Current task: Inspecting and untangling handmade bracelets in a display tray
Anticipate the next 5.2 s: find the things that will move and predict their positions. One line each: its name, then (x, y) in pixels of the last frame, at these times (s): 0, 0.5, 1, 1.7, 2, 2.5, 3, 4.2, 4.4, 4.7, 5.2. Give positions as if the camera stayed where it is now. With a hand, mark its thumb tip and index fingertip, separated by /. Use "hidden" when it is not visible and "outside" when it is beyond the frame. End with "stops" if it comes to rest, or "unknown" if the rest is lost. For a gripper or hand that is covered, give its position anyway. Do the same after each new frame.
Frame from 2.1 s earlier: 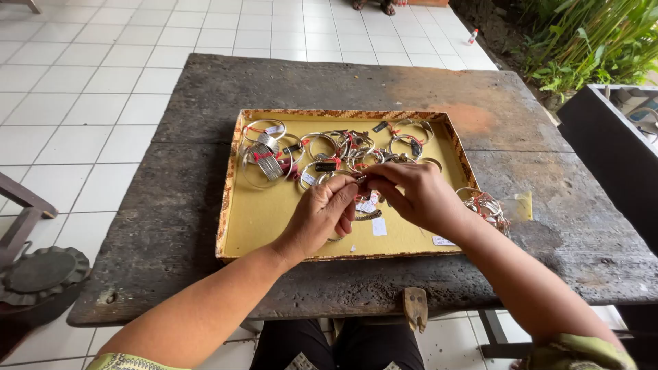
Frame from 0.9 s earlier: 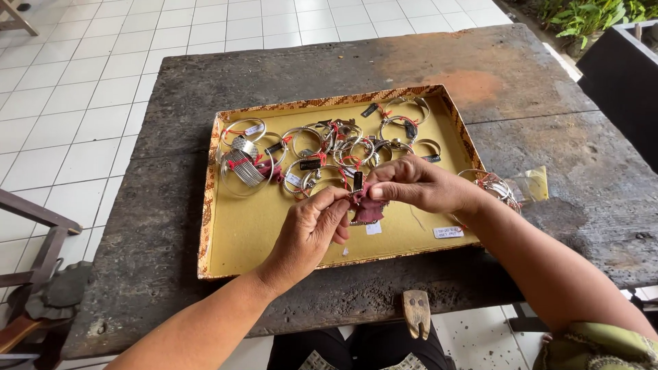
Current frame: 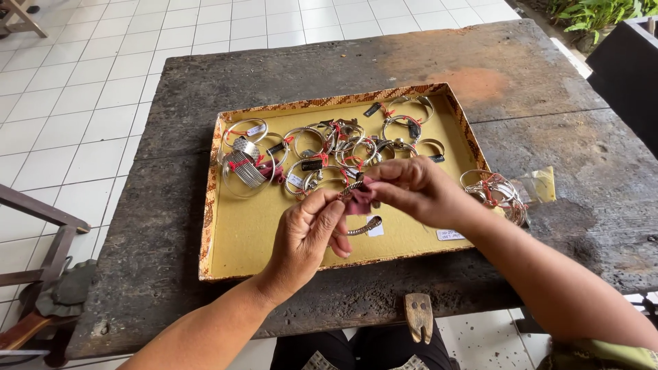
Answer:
twisted silver cuff bracelet with tags: (355, 209) (358, 208) (357, 206) (353, 197) (355, 200) (364, 197) (362, 194) (349, 219) (344, 217) (343, 222) (342, 228)
small maroon polishing cloth: (359, 197) (369, 200) (362, 192) (361, 187) (375, 190) (369, 190) (346, 179) (368, 209) (352, 205) (359, 215) (351, 208)
left hand: (335, 205)/(350, 211) (340, 209)/(356, 213) (336, 206)/(351, 211) (338, 205)/(352, 209) (327, 192)/(349, 199) (340, 205)/(358, 206) (353, 217)/(362, 221) (346, 205)/(354, 220) (342, 197)/(352, 216) (345, 200)/(349, 221) (339, 197)/(346, 220)
right hand: (362, 197)/(350, 196) (375, 189)/(363, 199) (367, 182)/(357, 188) (355, 178)/(348, 173) (370, 184)/(371, 205) (368, 183)/(366, 179) (366, 185)/(358, 175) (363, 205)/(368, 224) (355, 203)/(352, 198) (356, 215)/(356, 218) (355, 208)/(354, 212)

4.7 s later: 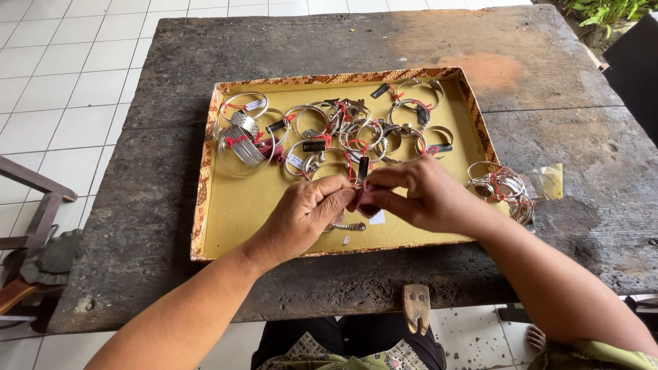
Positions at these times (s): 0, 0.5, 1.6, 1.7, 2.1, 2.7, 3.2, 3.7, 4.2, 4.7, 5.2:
twisted silver cuff bracelet with tags: (347, 208) (346, 214) (359, 191) (361, 192) (374, 204) (379, 213) (373, 195) (367, 185) (379, 195) (362, 172) (370, 178)
small maroon polishing cloth: (365, 201) (356, 193) (375, 152) (370, 164) (355, 217) (356, 229) (359, 208) (358, 160) (365, 174) (369, 161) (364, 164)
left hand: (352, 185)/(354, 207) (346, 181)/(350, 205) (342, 178)/(347, 168) (344, 179)/(349, 169) (353, 191)/(360, 183) (354, 198)/(361, 189) (346, 184)/(352, 176) (350, 179)/(356, 178) (355, 188)/(358, 190) (338, 169)/(344, 167) (346, 175)/(350, 173)
right hand: (362, 201)/(362, 204) (361, 194)/(360, 198) (385, 135)/(373, 155) (367, 158)/(362, 180) (350, 207)/(352, 223) (342, 222)/(355, 242) (355, 209)/(362, 220) (359, 173)/(356, 154) (354, 180)/(354, 178) (376, 147)/(361, 139) (374, 155)/(367, 146)

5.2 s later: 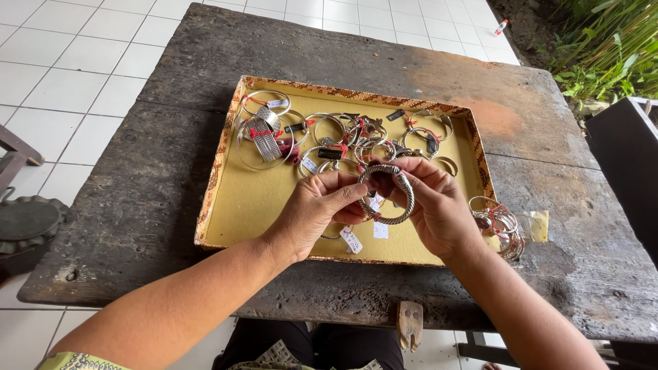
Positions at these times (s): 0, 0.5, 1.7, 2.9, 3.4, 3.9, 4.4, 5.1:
twisted silver cuff bracelet with tags: (387, 194) (391, 209) (379, 215) (378, 197) (376, 203) (380, 197) (376, 200) (377, 185)
small maroon polishing cloth: (382, 181) (379, 185) (392, 185) (400, 181) (385, 184) hidden hidden (423, 158)
left hand: (367, 187)/(368, 186) (373, 197)/(372, 198) (378, 204)/(379, 206) (370, 193)/(368, 189) (377, 197)/(381, 205) (373, 189)/(381, 202) (378, 196)/(380, 204) (369, 190)/(377, 198)
right hand: (394, 174)/(387, 164) (373, 200)/(374, 168) (383, 194)/(383, 166) (385, 192)/(380, 181) (384, 186)/(380, 176) (393, 181)/(385, 171) (383, 183)/(364, 163) (420, 165)/(401, 139)

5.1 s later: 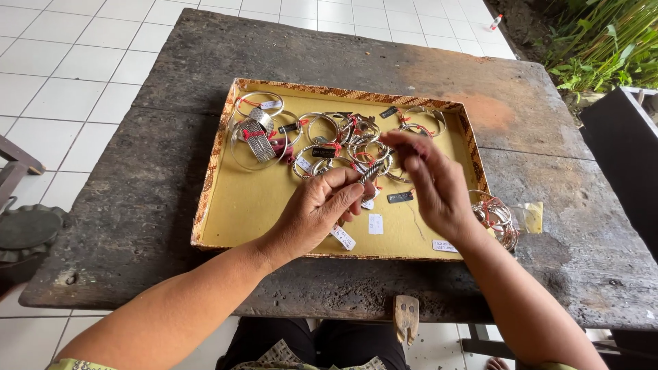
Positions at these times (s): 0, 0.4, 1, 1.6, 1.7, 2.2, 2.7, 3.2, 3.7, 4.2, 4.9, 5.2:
twisted silver cuff bracelet with tags: (369, 183) (382, 194) (371, 210) (376, 195) (377, 193) (372, 187) (367, 182) (388, 204) (379, 212) (378, 204) (376, 193) (378, 187)
small maroon polishing cloth: (413, 154) (401, 171) (374, 171) (370, 165) (382, 147) (368, 166) (418, 152) (396, 185) hidden hidden (388, 173) (395, 161)
left hand: (360, 188)/(369, 196) (370, 200)/(377, 203) (375, 212)/(384, 212) (370, 202)/(378, 202) (375, 206)/(383, 205) (369, 202)/(376, 208) (358, 186)/(370, 187) (385, 214)/(389, 220) (380, 213)/(385, 219) (366, 198)/(377, 202) (366, 193)/(377, 194) (355, 180)/(374, 186)
right hand: (410, 162)/(391, 137) (397, 172)/(381, 190) (373, 212)/(356, 173) (373, 200)/(348, 164) (394, 172)/(361, 148) (364, 204)/(342, 164) (440, 136)/(399, 125) (400, 163)/(387, 205) (374, 196)/(374, 194) (371, 209)/(345, 173) (384, 179)/(374, 177) (386, 169)/(378, 195)

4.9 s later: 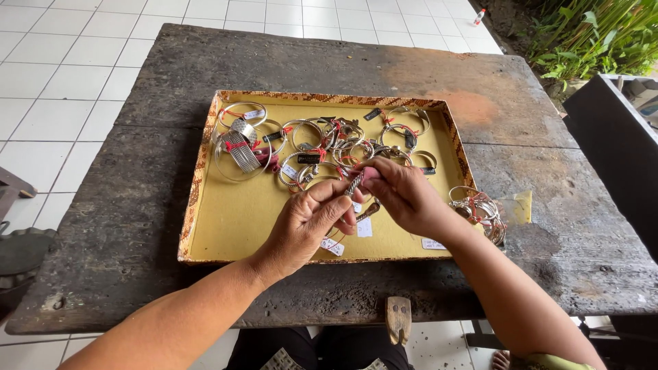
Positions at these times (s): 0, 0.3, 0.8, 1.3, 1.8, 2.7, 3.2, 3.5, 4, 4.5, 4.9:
twisted silver cuff bracelet with tags: (359, 196) (360, 190) (349, 210) (348, 205) (356, 199) (366, 195) (358, 208) (352, 210) (369, 194) (325, 203) (334, 213)
small maroon polishing cloth: (369, 176) (375, 163) (368, 175) (362, 185) (359, 177) (371, 164) (368, 195) (355, 187) (382, 175) (353, 195) (347, 196)
left hand: (348, 197)/(360, 196) (336, 185)/(357, 189) (341, 189)/(346, 215) (339, 183)/(356, 202) (341, 184)/(356, 190) (345, 193)/(354, 197) (345, 190)/(352, 200) (345, 193)/(351, 202) (347, 192)/(345, 183) (339, 185)/(343, 177) (346, 194)/(346, 186)
right hand: (365, 181)/(356, 180) (366, 172)/(361, 198) (363, 185)/(349, 176) (362, 193)/(356, 194) (359, 186)/(352, 185) (368, 169)/(365, 195) (363, 175)/(355, 206) (350, 191)/(331, 165) (383, 159)/(376, 184) (348, 199)/(340, 215) (349, 199)/(329, 164)

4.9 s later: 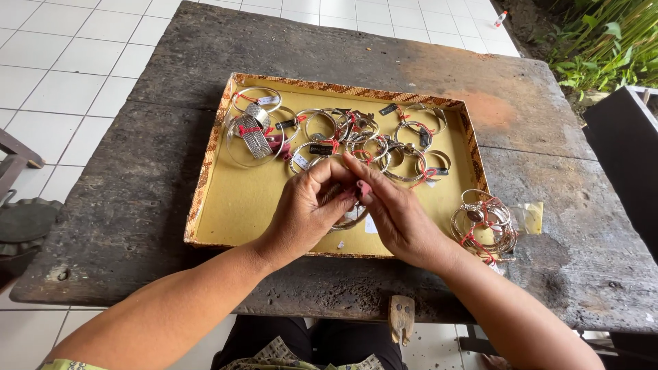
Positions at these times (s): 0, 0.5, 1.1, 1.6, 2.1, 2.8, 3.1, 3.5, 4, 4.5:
twisted silver cuff bracelet with tags: (347, 206) (365, 186) (354, 157) (357, 168) (364, 184) (368, 182) (364, 179) (363, 179) (358, 174) (367, 186)
small maroon polishing cloth: (362, 190) (390, 171) (373, 182) (393, 161) (390, 175) (397, 168) (417, 152) (413, 155) (379, 161) (402, 181)
left hand: (359, 187)/(361, 180) (365, 189)/(363, 171) (324, 146)/(341, 153) (347, 158)/(361, 161) (356, 175)/(368, 175) (353, 174)/(361, 173) (350, 171)/(359, 170) (350, 171)/(357, 169) (348, 169)/(357, 165) (375, 200)/(378, 191)
right hand: (364, 193)/(346, 155) (384, 177)/(378, 169) (368, 178)/(349, 188) (402, 161)/(380, 129) (392, 169)/(384, 196) (394, 160)/(386, 165) (420, 149)/(406, 151) (414, 149)/(418, 141) (374, 181)/(374, 173) (376, 177)/(382, 169)

